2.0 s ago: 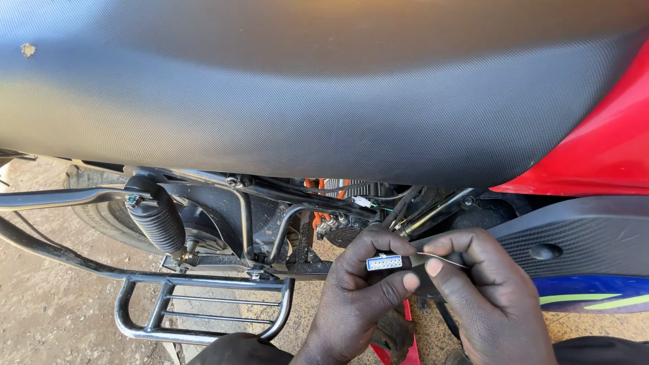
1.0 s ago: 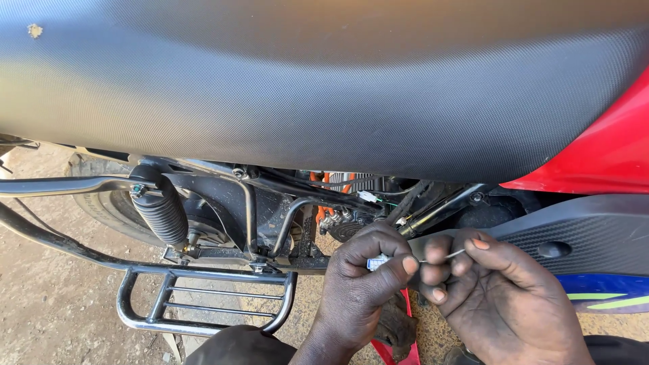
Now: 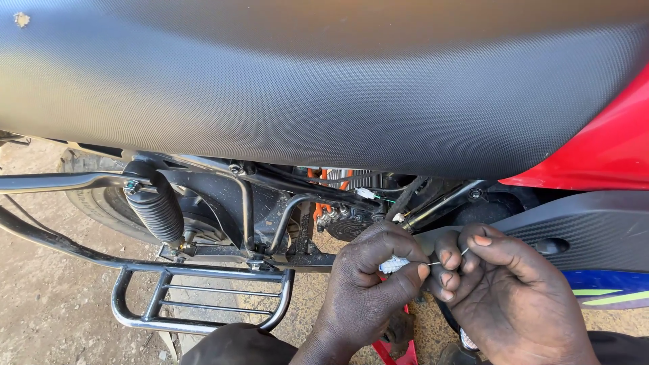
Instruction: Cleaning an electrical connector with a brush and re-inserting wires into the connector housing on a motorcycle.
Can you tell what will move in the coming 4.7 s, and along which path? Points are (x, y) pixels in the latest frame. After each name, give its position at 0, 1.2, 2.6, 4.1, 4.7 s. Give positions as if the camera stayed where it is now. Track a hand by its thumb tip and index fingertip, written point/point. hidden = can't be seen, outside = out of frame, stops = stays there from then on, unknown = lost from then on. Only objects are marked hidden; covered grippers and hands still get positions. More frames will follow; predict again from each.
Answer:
white and blue multi-pin connector: (393, 265) hidden (381, 262) hidden (380, 262)
thin bent metal wire: (456, 257) (447, 241) (447, 265) (456, 247) (451, 259)
left hand: (426, 264)/(424, 266) (413, 259)/(412, 272) (413, 266)/(409, 275) (408, 252)/(413, 266) (415, 264)/(413, 274)
right hand: (474, 244)/(478, 264) (455, 258)/(451, 202) (455, 247)/(475, 283) (457, 256)/(450, 246) (461, 236)/(477, 282)

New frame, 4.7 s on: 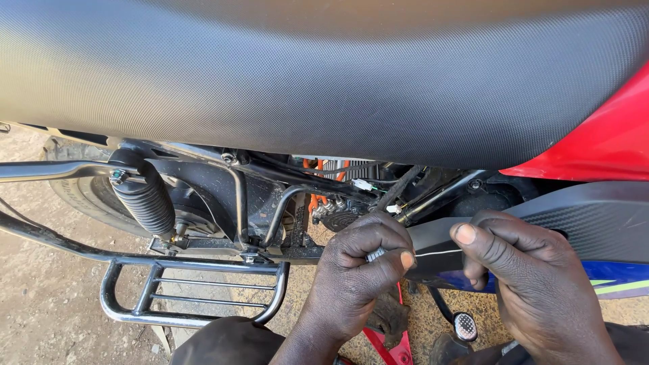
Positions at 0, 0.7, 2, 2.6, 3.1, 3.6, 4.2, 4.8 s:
white and blue multi-pin connector: (376, 254) (373, 252) (378, 251) (377, 250) (378, 248) (392, 243) stops
thin bent metal wire: (448, 251) (458, 237) (448, 241) (431, 242) (442, 240) (456, 226) (447, 228) (440, 236)
left hand: (412, 257)/(409, 266) (409, 253)/(406, 265) (414, 246)/(407, 256) (414, 246)/(409, 253) (408, 246)/(409, 255) (408, 262)/(410, 230) (392, 264)/(402, 208) (393, 271)/(408, 207)
right hand: (458, 227)/(475, 275) (443, 241)/(434, 237) (463, 222)/(464, 202) (429, 249)/(406, 238) (424, 249)/(418, 240) (442, 233)/(441, 228) (436, 232)/(430, 225) (423, 243)/(419, 239)

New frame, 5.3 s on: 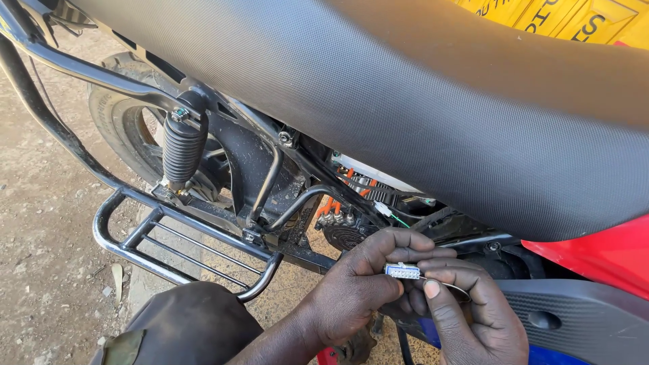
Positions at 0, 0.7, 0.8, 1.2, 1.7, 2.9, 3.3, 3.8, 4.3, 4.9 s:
thin bent metal wire: (448, 284) (448, 283) (448, 284) (446, 284) (446, 286) (443, 287) (443, 286) (439, 285) (435, 284) (433, 284)
left hand: (396, 299)/(428, 247) (400, 298)/(430, 249) (399, 298)/(430, 250) (399, 297)/(431, 249) (399, 298)/(432, 251) (401, 303)/(434, 256) (400, 302)/(435, 257) (401, 300)/(433, 259) stops
right hand: (430, 284)/(428, 279) (429, 285)/(428, 279) (429, 286)/(428, 281) (427, 284)/(427, 279) (428, 285)/(427, 281) (426, 284)/(428, 280) (426, 284)/(427, 281) (421, 282)/(424, 279) (415, 282)/(418, 281) (414, 283)/(417, 282)

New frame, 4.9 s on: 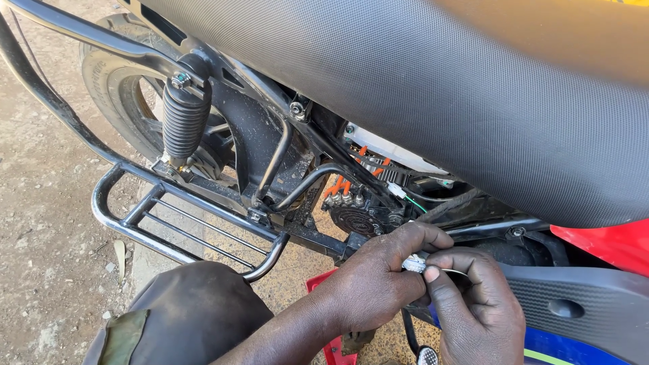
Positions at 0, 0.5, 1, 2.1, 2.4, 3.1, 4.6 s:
white and blue multi-pin connector: (414, 264) (414, 264) (412, 263) (402, 251) (419, 253) (409, 234) (426, 245)
thin bent metal wire: (450, 270) (450, 270) (447, 269) (431, 249) (479, 256) (462, 254) (494, 264)
left hand: (421, 285)/(449, 249) (421, 285)/(450, 248) (417, 282)/(448, 246) (419, 268)/(438, 234) (436, 265)/(435, 246) (424, 249)/(422, 222) (464, 271)/(441, 250)
right hand: (430, 268)/(433, 267) (430, 268)/(432, 266) (429, 271)/(429, 265) (422, 254)/(420, 246) (462, 254)/(451, 253) (447, 253)/(437, 246) (499, 271)/(477, 262)

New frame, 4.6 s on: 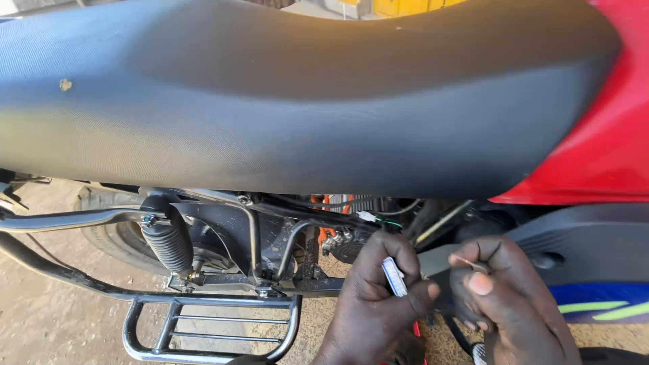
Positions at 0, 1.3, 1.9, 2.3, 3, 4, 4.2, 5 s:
white and blue multi-pin connector: (394, 277) (406, 291) (408, 293) (410, 294) (413, 292) (408, 289) stops
thin bent metal wire: (469, 264) (451, 299) (452, 305) (452, 303) (442, 292) stops
left hand: (439, 286)/(408, 277) (434, 302)/(443, 256) (440, 303)/(445, 259) (437, 300)/(447, 258) (432, 299)/(447, 252) (431, 303)/(445, 257) (426, 310)/(446, 259) (428, 312)/(446, 259)
right hand: (472, 272)/(457, 266) (440, 303)/(437, 313) (437, 307)/(434, 316) (436, 306)/(433, 313) (429, 301)/(429, 303) (428, 302)/(422, 293) stops

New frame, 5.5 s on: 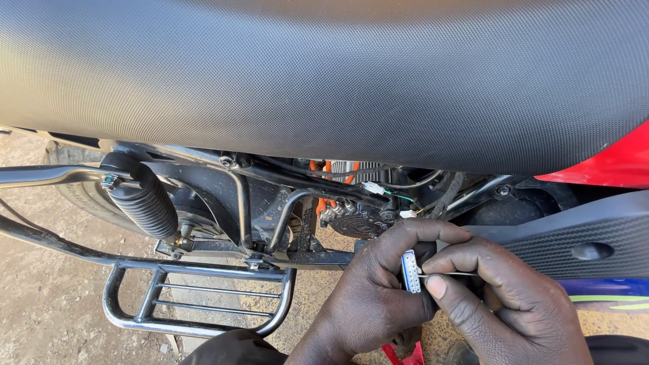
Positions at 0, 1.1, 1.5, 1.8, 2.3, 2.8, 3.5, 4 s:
left hand: (437, 297)/(463, 238) (433, 299)/(466, 239) (451, 304)/(476, 245) (446, 305)/(475, 242) (450, 290)/(469, 234) (435, 288)/(468, 238) (442, 283)/(463, 239) (442, 287)/(465, 240)

